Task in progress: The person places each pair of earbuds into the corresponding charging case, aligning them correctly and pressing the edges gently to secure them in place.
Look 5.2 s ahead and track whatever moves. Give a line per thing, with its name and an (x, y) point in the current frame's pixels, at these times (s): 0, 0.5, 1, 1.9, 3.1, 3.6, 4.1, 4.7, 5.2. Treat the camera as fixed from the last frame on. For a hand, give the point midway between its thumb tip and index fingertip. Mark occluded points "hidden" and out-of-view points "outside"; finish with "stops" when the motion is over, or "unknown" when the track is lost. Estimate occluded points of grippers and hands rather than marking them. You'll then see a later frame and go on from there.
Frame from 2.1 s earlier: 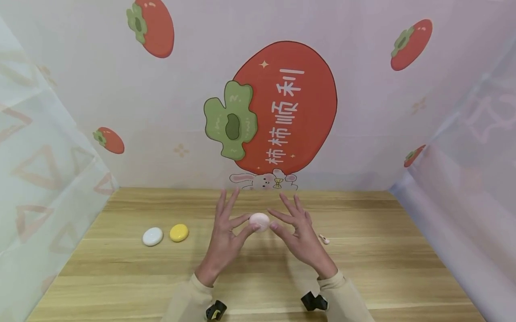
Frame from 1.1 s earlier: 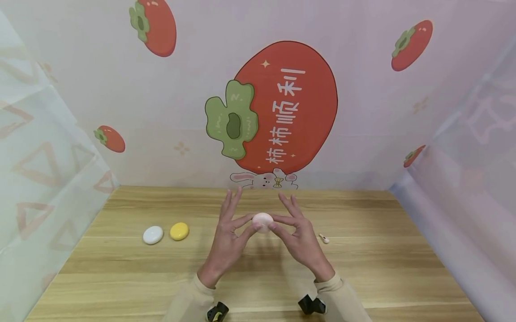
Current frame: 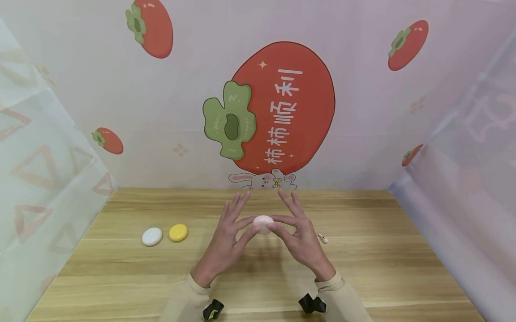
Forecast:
pink earbud charging case: (263, 224) (262, 223) (264, 224) (264, 225) (254, 215) stops
left hand: (260, 226) (258, 224) (259, 226) (258, 228) (248, 220) stops
right hand: (268, 224) (268, 225) (269, 226) (274, 219) (307, 224) (314, 242) (314, 250) stops

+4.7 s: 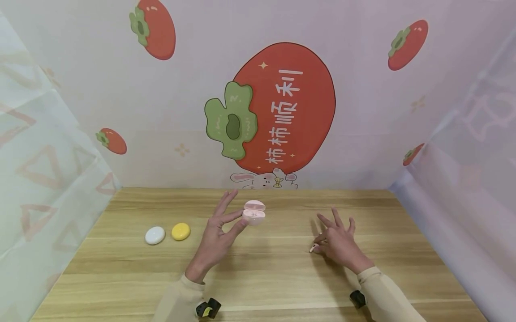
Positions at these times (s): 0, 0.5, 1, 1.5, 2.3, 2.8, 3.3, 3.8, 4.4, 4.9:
pink earbud charging case: (254, 212) (255, 212) (260, 214) (266, 218) stops
pink earbud: (313, 248) (313, 244) (307, 229) (297, 219) (283, 217) (278, 218) (276, 219) (275, 220) (272, 222) (271, 223)
left hand: (250, 217) (250, 217) (256, 217) (260, 222) stops
right hand: (315, 250) (315, 247) (309, 232) (300, 219) (286, 218) (281, 220) (278, 221) (277, 222) stops

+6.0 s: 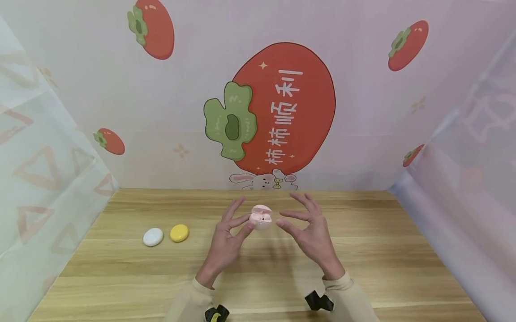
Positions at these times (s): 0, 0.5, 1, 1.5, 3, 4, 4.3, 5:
pink earbud charging case: (260, 217) (256, 213) (251, 211) (245, 211) (254, 213) (257, 216) stops
pink earbud: (265, 217) (261, 213) (256, 211) (250, 210) (259, 213) (262, 216) stops
pink earbud: (325, 240) (325, 240) (325, 240) (325, 240) (323, 237) (295, 217) (290, 217) (288, 215)
left hand: (256, 220) (250, 216) (246, 214) (240, 213) (249, 217) (252, 220) (251, 220) (255, 222)
right hand: (280, 220) (298, 212) (310, 218) (323, 232) (326, 244) (297, 222) (292, 223) (289, 219)

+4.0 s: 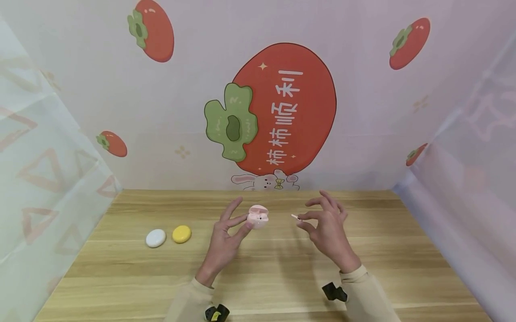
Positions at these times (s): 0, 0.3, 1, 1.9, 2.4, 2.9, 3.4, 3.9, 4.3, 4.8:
pink earbud charging case: (258, 216) (258, 217) (261, 218) (265, 224) (269, 229) (268, 230) (269, 230) (270, 231) (269, 227) (268, 222)
pink earbud: (263, 216) (263, 217) (266, 218) (270, 225) hidden hidden hidden hidden hidden (272, 222)
pink earbud: (296, 218) (291, 219) (288, 216) (278, 220) (275, 224) (272, 225) (270, 226) (271, 226) (267, 225) (264, 219)
left hand: (253, 221) (252, 221) (257, 222) (262, 226) (266, 229) (266, 230) unknown
right hand: (299, 223) (293, 224) (290, 219) (283, 222) (277, 223) (274, 225) (273, 227) (275, 229) (271, 228) (279, 219)

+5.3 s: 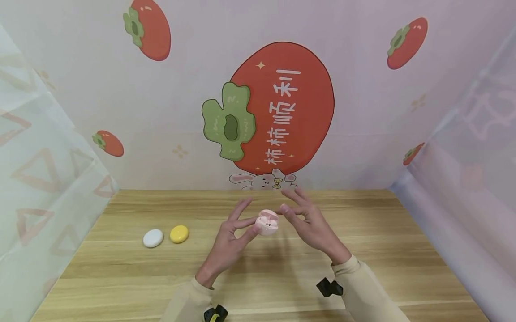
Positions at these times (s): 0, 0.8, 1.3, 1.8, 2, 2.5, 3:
pink earbud charging case: (267, 223) (270, 224) (267, 224) (260, 224) (244, 221) (222, 230) (216, 234)
right hand: (278, 213) (275, 222) (272, 221) (273, 223) (277, 224) (282, 228) (289, 232)

